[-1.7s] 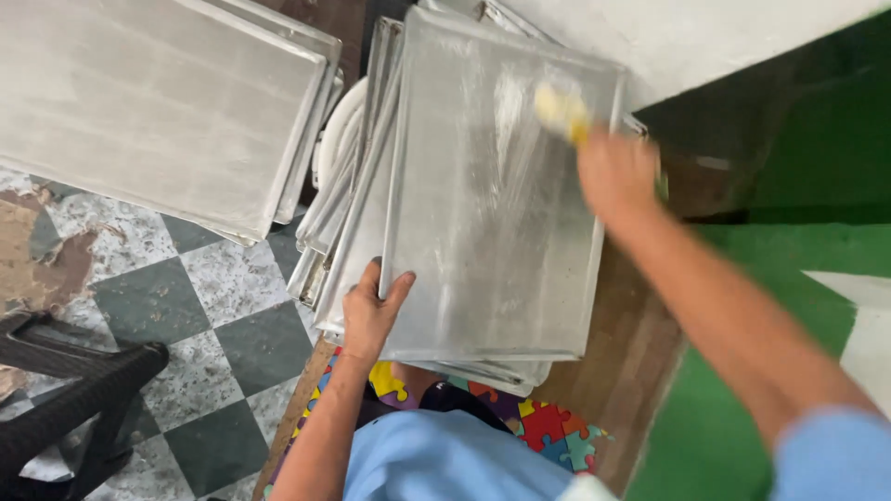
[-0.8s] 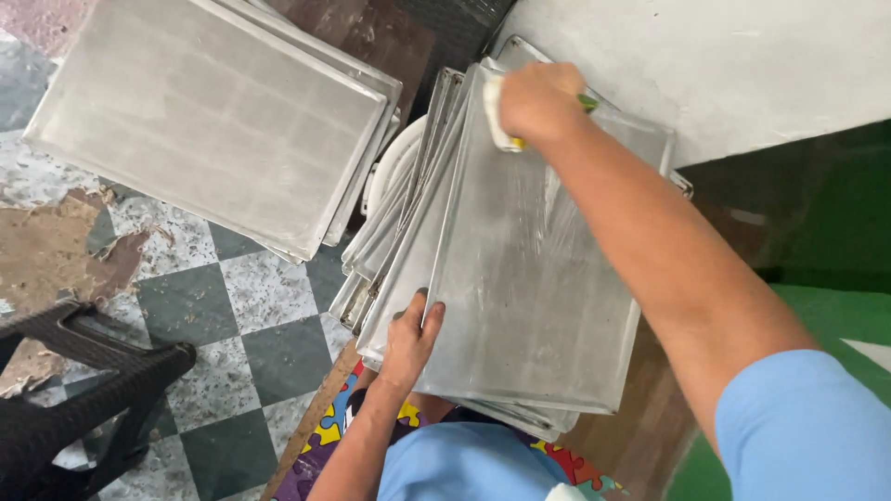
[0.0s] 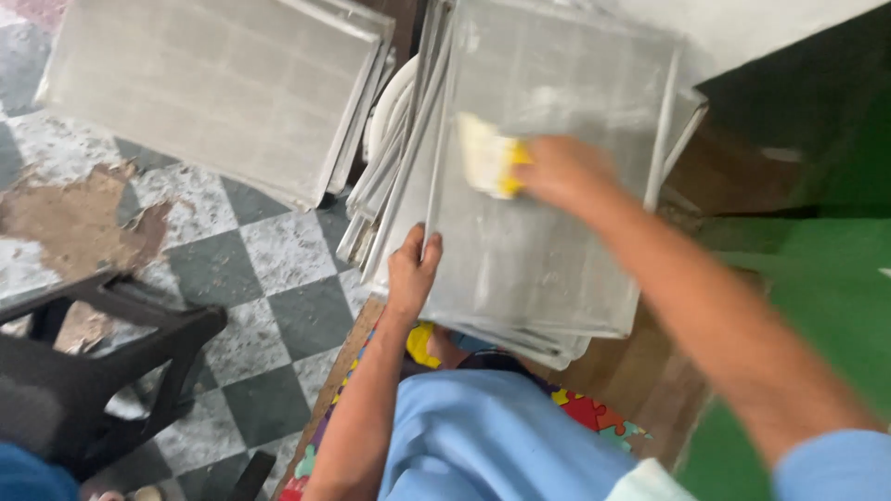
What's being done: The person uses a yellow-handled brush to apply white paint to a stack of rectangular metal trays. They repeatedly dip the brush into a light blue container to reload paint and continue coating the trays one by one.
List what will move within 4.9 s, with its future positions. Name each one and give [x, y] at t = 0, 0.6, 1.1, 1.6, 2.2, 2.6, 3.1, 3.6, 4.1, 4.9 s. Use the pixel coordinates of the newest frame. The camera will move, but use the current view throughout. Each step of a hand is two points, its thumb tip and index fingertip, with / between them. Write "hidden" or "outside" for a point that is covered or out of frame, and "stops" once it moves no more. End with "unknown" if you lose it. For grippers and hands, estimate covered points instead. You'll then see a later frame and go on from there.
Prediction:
yellow-handled brush: [510, 164] [503, 305] [624, 254] [652, 73] [470, 105] [448, 316] [617, 310] [624, 95] [513, 241] [657, 291]
plain metal baking tray: [550, 167] [543, 164] [535, 162] [546, 171] [554, 171] [543, 161] [545, 165] [544, 173] [546, 172] [258, 137]
left hand: [437, 237]/[428, 249] [428, 234]/[430, 233] [436, 244]/[429, 248] [430, 238]/[430, 252] [406, 235]/[430, 226] [381, 238]/[415, 227] [422, 240]/[422, 227] [426, 238]/[428, 224] [438, 233]/[430, 224] [194, 297]/[171, 276]
right hand: [521, 176]/[545, 183] [519, 321]/[533, 325] [645, 280]/[652, 283] [667, 109]/[665, 107] [490, 109]/[497, 117] [478, 324]/[479, 324] [624, 333]/[635, 344] [625, 102]/[641, 104] [522, 246]/[538, 252] [659, 301]/[655, 307]

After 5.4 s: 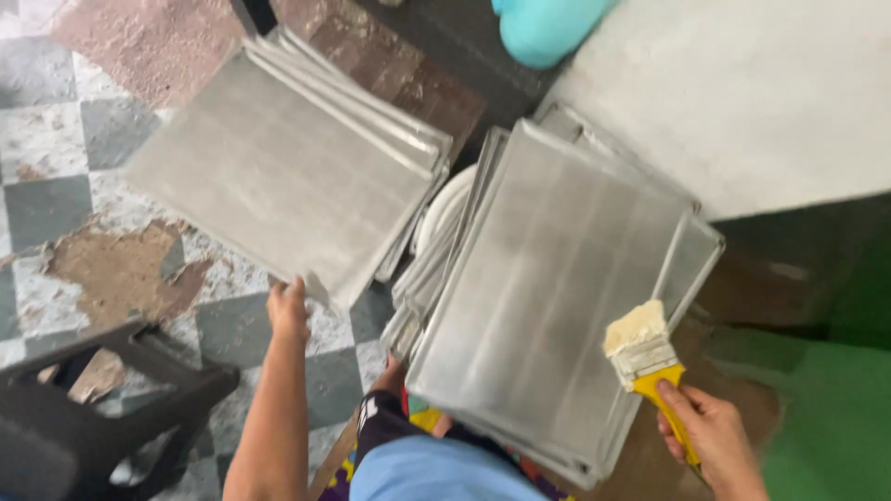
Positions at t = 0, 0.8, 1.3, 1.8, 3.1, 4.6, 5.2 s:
yellow-handled brush: [654, 376] [618, 127] outside [696, 21] [659, 231] [562, 238] [674, 218]
plain metal baking tray: [550, 292] [550, 292] [550, 292] [550, 292] [577, 294] [581, 299] [568, 294]
light blue plastic pitcher: [550, 25] outside outside [545, 39] [545, 39] [545, 39] hidden
left hand: [293, 276]/[286, 273] outside [565, 1]/outside [494, 81]/[481, 39] [492, 352]/[478, 357] [476, 344]/[472, 361] [484, 348]/[476, 348]

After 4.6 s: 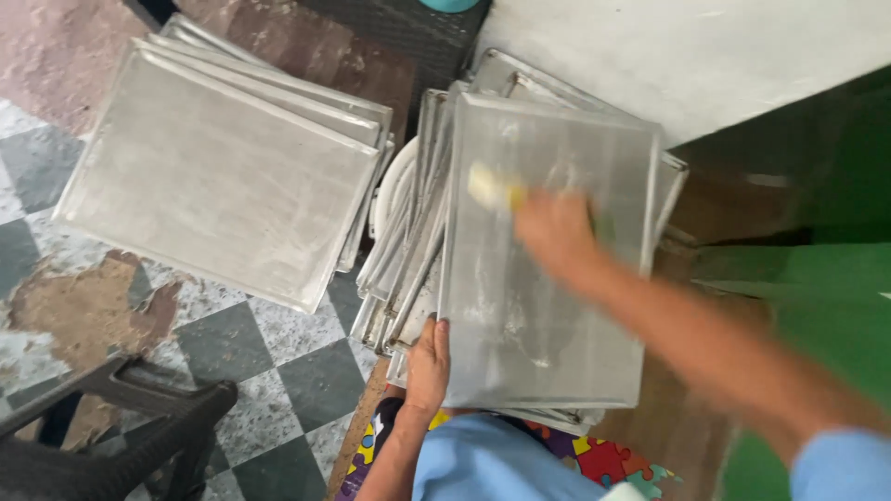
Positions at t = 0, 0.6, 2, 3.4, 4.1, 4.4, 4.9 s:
yellow-handled brush: [512, 196] [626, 152] [592, 189] [650, 303] [590, 389] [486, 281] [494, 408]
plain metal baking tray: [548, 253] [552, 252] [564, 270] [571, 275] [557, 283] [559, 299] [556, 293]
left hand: [442, 324]/[442, 342] [452, 327]/[446, 327] [457, 332]/[449, 327] [446, 328]/[436, 325] [435, 324]/[432, 317] [427, 328]/[437, 320] [401, 322]/[438, 311]
right hand: [540, 227]/[537, 236] [646, 176]/[639, 190] [594, 214]/[599, 218] [671, 330]/[673, 334] [614, 398]/[616, 398] [514, 296]/[514, 305] [528, 419]/[533, 418]

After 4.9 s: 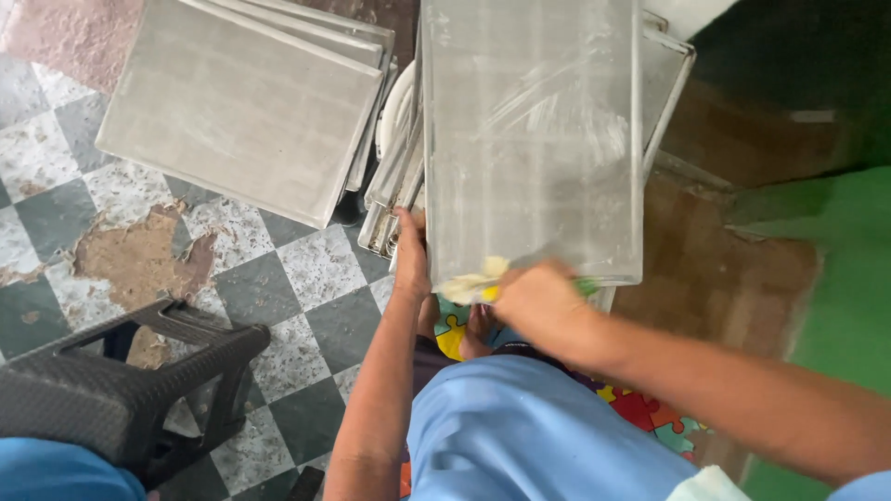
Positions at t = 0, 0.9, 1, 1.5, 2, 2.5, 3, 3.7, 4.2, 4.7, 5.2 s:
yellow-handled brush: [491, 288] [577, 172] [626, 158] [695, 199] [668, 224] [614, 233] [638, 236] [657, 202] [644, 261] [560, 85] [530, 215]
plain metal baking tray: [535, 128] [534, 143] [542, 133] [381, 179] [225, 78] [239, 79] stops
dark-stained metal baking tray: hidden hidden hidden [560, 141] [560, 141] [551, 142] [547, 135] outside outside stops
left hand: [400, 206]/[438, 206] [427, 199]/[454, 228] [432, 201]/[457, 236] [268, 291]/[300, 269] [236, 172]/[244, 173] [417, 179]/[414, 178] [440, 181]/[440, 197] outside outside [419, 205]/[408, 180] [409, 233]/[396, 220]
right hand: [526, 297]/[530, 296] [592, 177]/[596, 170] [634, 178]/[636, 178] [702, 221]/[703, 222] [666, 244]/[673, 242] [609, 247]/[620, 245] [634, 252]/[627, 261] [653, 204]/[647, 211] [638, 283]/[624, 293] [559, 133]/[563, 99] [567, 212]/[570, 218]

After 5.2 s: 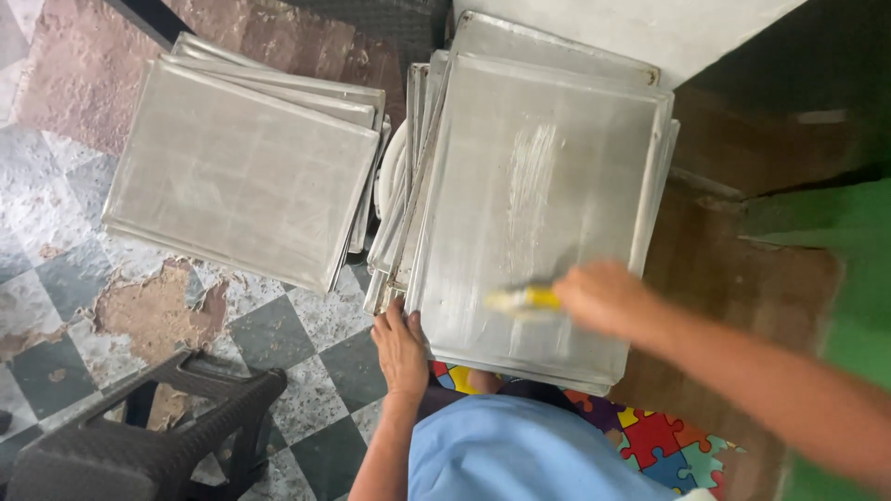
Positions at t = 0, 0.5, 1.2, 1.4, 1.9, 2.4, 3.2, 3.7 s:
yellow-handled brush: [536, 298] [501, 273] [480, 244] [534, 175] [539, 28] outside outside [585, 61]
left hand: [415, 315]/[402, 301] [412, 321]/[402, 298] [429, 309]/[405, 293] [398, 313]/[403, 292] outside outside outside [366, 104]/[348, 81]
right hand: [573, 296]/[577, 301] [529, 283]/[532, 281] [511, 244]/[513, 242] [578, 198]/[570, 201] [566, 39]/[588, 41] outside outside [609, 70]/[605, 57]

